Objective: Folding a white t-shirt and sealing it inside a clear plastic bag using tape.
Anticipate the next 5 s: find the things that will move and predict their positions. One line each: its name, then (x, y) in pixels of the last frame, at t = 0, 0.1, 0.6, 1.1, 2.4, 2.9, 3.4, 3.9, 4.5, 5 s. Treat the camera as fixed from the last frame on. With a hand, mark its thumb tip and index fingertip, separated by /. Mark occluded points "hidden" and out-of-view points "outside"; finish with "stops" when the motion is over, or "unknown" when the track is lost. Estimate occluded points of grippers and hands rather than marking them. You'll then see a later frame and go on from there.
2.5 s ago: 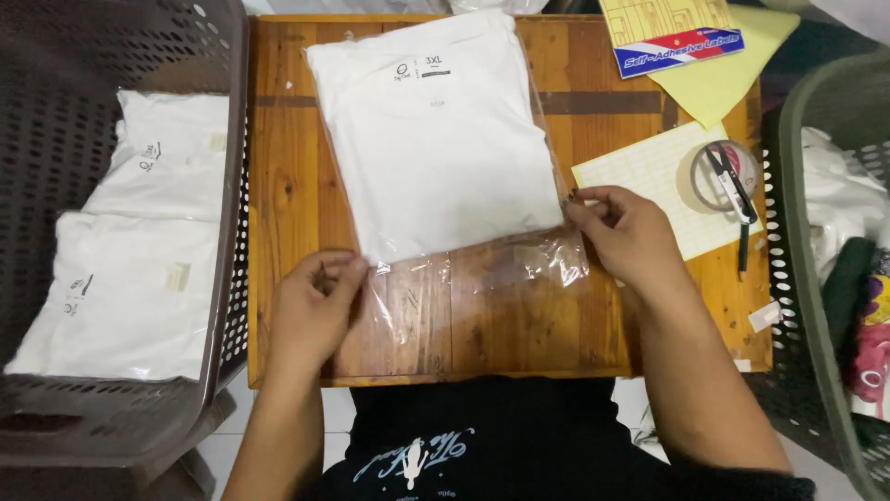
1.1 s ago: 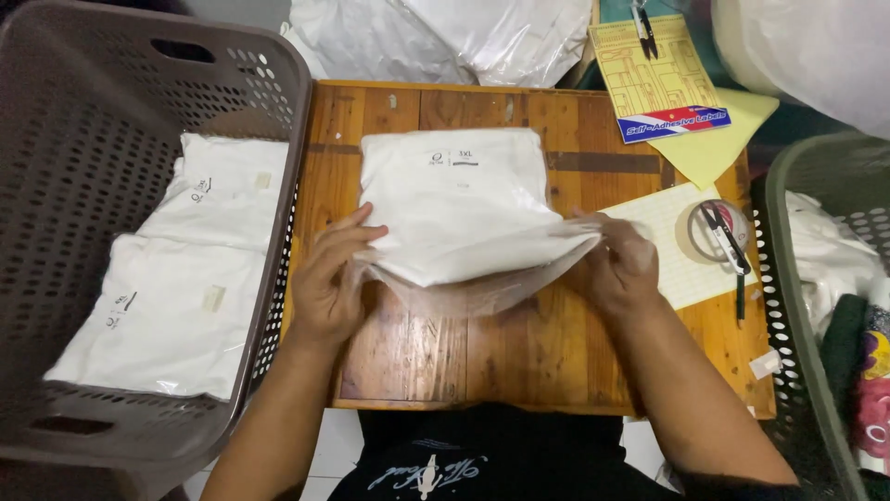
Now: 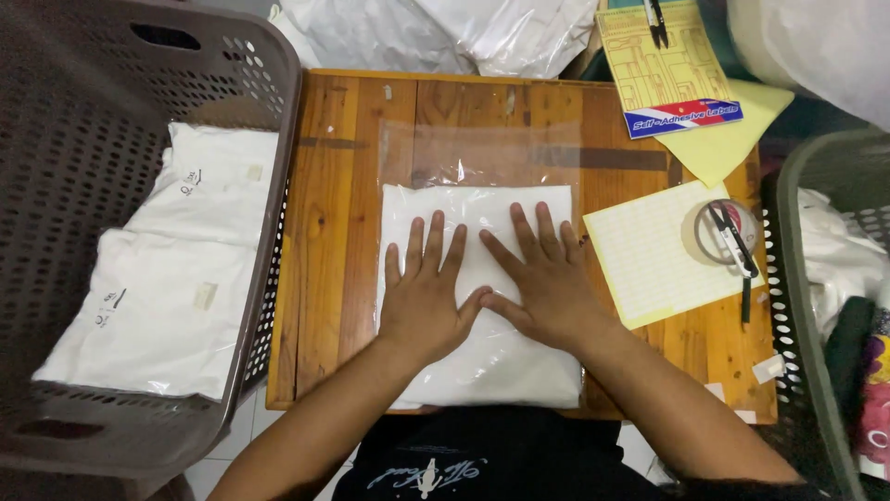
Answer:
left hand: (491, 284)/(460, 230) (487, 280)/(460, 229) (448, 242)/(437, 212) (377, 179)/(378, 167) (374, 175)/(385, 188) (383, 207)/(382, 189) (387, 219)/(382, 192) (386, 225)/(387, 202) (384, 233)/(401, 183) (446, 237)/(429, 188)
right hand: (479, 292)/(486, 234) (474, 293)/(481, 237) (561, 202)/(575, 167) (566, 183)/(571, 169) (590, 165)/(580, 183) (580, 204)/(584, 186) (574, 217)/(579, 188) (571, 223)/(581, 210) (576, 226)/(577, 185) (513, 247)/(512, 203)

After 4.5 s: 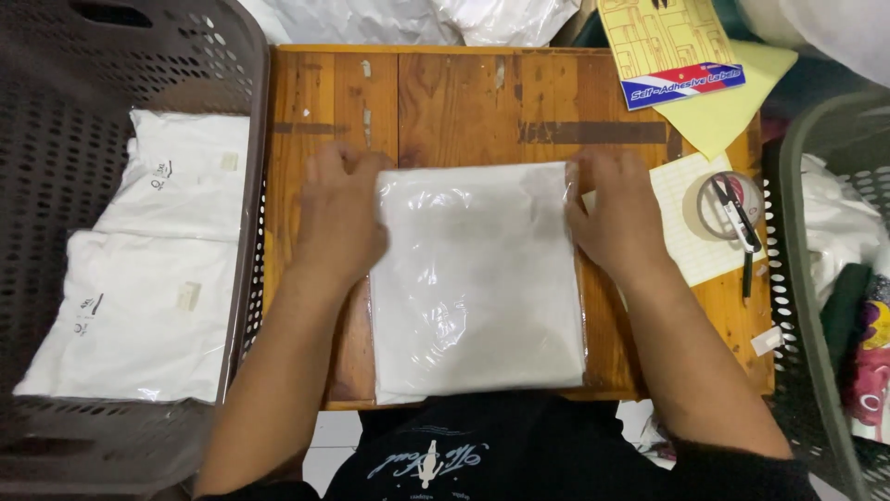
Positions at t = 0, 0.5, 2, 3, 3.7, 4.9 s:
white t-shirt in clear plastic bag: (477, 278) (477, 280) (478, 251) (462, 222) (459, 216) (417, 222)
dark green pencil: (748, 259) (748, 259) (748, 259) (748, 259) (748, 259) (772, 255)
left hand: (372, 224)/(388, 168) (439, 226)/(418, 173) (370, 179)/(370, 174) (469, 206)/(444, 157) (483, 193)/(450, 143) (632, 325)/(644, 266)
right hand: (575, 207)/(575, 162) (510, 232)/(508, 185) (609, 181)/(598, 156) (472, 281)/(497, 206) (456, 282)/(483, 203) (778, 251)/(798, 223)

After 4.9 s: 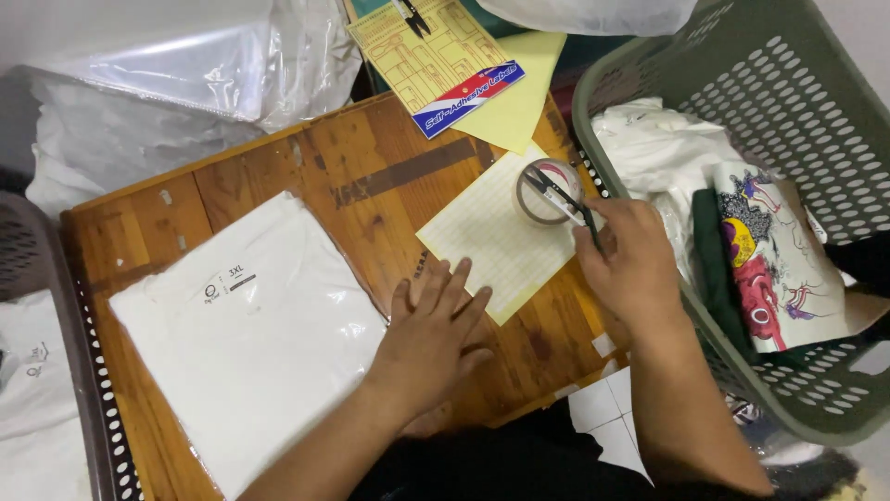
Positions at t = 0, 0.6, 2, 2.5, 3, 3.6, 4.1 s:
roll of masking tape: (549, 191) (549, 191) (319, 281) (346, 263) (320, 269) (327, 271) (356, 292)
black thread snips: (559, 196) (560, 210) (380, 298) (395, 235) (387, 276) (376, 274) (392, 264)
sheet of white labels with yellow border: (503, 232) (474, 243) (455, 252) stops
dark green pencil: (591, 230) (553, 241) stops
left hand: (489, 349)/(483, 286) (480, 307)/(473, 274) (294, 285)/(312, 265) (347, 314)/(324, 254) (323, 299)/(274, 251) (308, 293)/(290, 272) (321, 311)/(316, 286)
right hand: (580, 230)/(585, 199) (564, 230)/(571, 202) (346, 319)/(359, 302) (364, 254)/(360, 256) (358, 307)/(357, 277) (350, 307)/(358, 271) (364, 268)/(353, 253)

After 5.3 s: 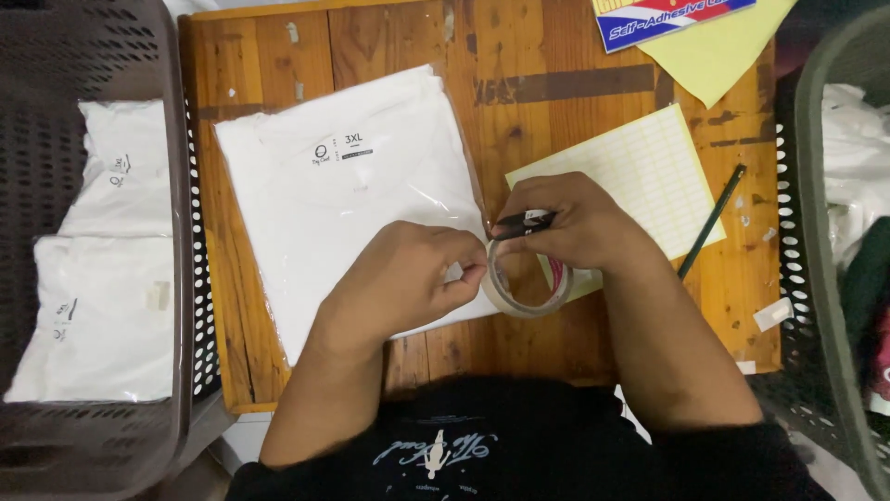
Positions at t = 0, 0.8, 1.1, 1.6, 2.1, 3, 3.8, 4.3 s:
roll of masking tape: (527, 274) (529, 280) (529, 277) (530, 282) (534, 280) (532, 279) (534, 295) (536, 300)
black thread snips: (521, 224) (528, 221) (532, 220) (529, 227) (534, 223) (540, 219) (532, 239) (538, 243)
left hand: (479, 266)/(475, 273) (485, 261)/(485, 268) (483, 256)/(490, 261) (483, 268)/(483, 274) (488, 257)/(482, 269) (487, 261)/(492, 262) (489, 277)/(479, 289) (488, 283)/(488, 294)
right hand: (489, 250)/(497, 238) (495, 247)/(506, 236) (499, 244)/(508, 232) (496, 251)/(505, 242) (499, 243)/(509, 233) (503, 241)/(509, 227) (499, 264)/(505, 246) (501, 267)/(508, 252)

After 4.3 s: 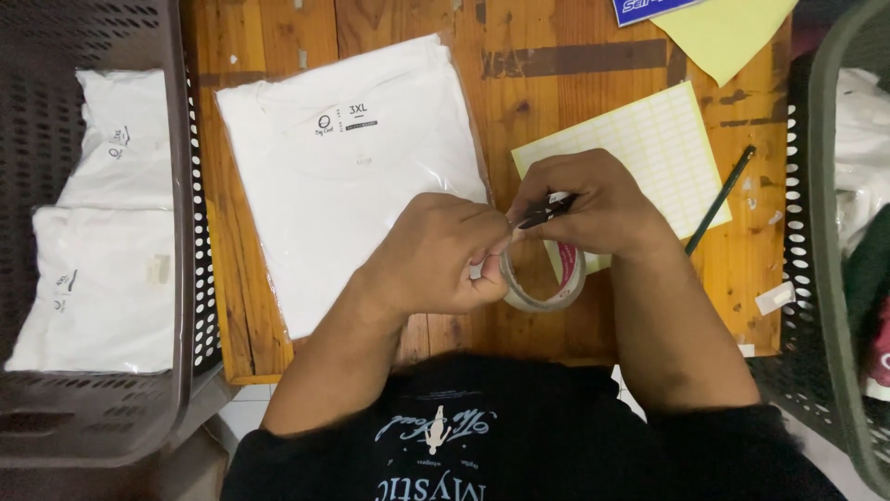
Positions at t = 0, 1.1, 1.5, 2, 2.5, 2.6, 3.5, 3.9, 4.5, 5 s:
roll of masking tape: (541, 270) (523, 197) (529, 203) (517, 218) (518, 228) (520, 231) (525, 214) (516, 217) (515, 222) (512, 209)
black thread snips: (544, 213) (564, 171) (559, 171) (542, 181) (534, 188) (535, 189) (559, 170) (547, 177) (535, 185) (534, 171)
left hand: (493, 251)/(493, 262) (489, 216)/(491, 189) (491, 212)/(491, 194) (480, 219)/(474, 210) (480, 223)/(472, 228) (484, 224)/(473, 231) (463, 202)/(481, 176) (463, 205)/(485, 188) (479, 207)/(479, 201) (476, 194)/(480, 188)
right hand: (505, 237)/(513, 221) (518, 175)/(537, 158) (516, 169)/(530, 154) (500, 188)/(511, 170) (495, 194)/(506, 182) (495, 195)/(505, 183) (517, 171)/(526, 156) (507, 173)/(517, 163) (515, 180)/(508, 167) (516, 170)/(507, 156)

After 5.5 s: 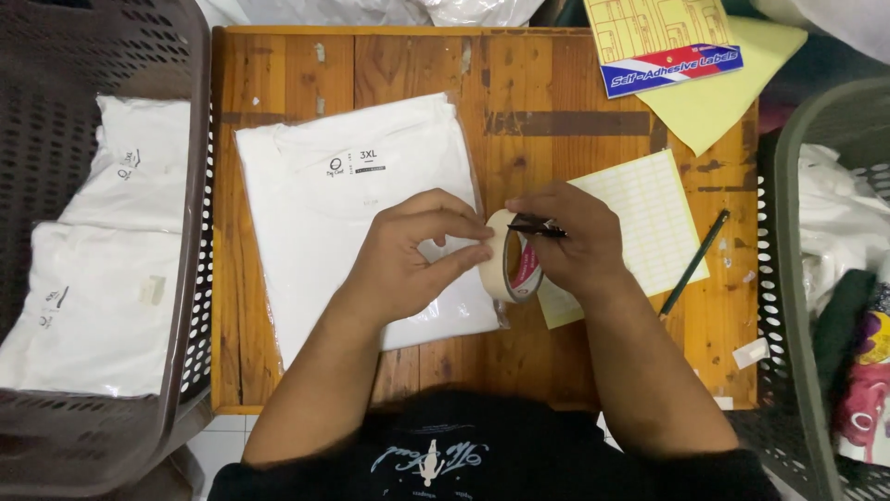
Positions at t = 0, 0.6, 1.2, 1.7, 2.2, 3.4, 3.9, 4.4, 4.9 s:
roll of masking tape: (510, 256) (504, 257) (502, 255) (475, 247) (494, 283) (510, 273) (502, 285) (507, 280) (501, 261)
black thread snips: (537, 227) (530, 217) (520, 213) (530, 209) (559, 230) (606, 203) (592, 215) (613, 174) (578, 236)
left hand: (489, 247)/(492, 237) (486, 234)/(488, 240) (466, 223)/(473, 226) (503, 257)/(470, 213) (527, 301)/(496, 233) (535, 312)/(511, 236) (528, 308)/(532, 225) (527, 309)/(528, 214) (524, 305)/(522, 203)
right hand: (516, 219)/(508, 206) (509, 217)/(509, 207) (506, 217)/(503, 211) (507, 195)/(505, 214) (504, 238)/(513, 232) (541, 207)/(550, 209) (531, 212)/(540, 214) (567, 181)/(573, 165) (573, 238)/(552, 225)

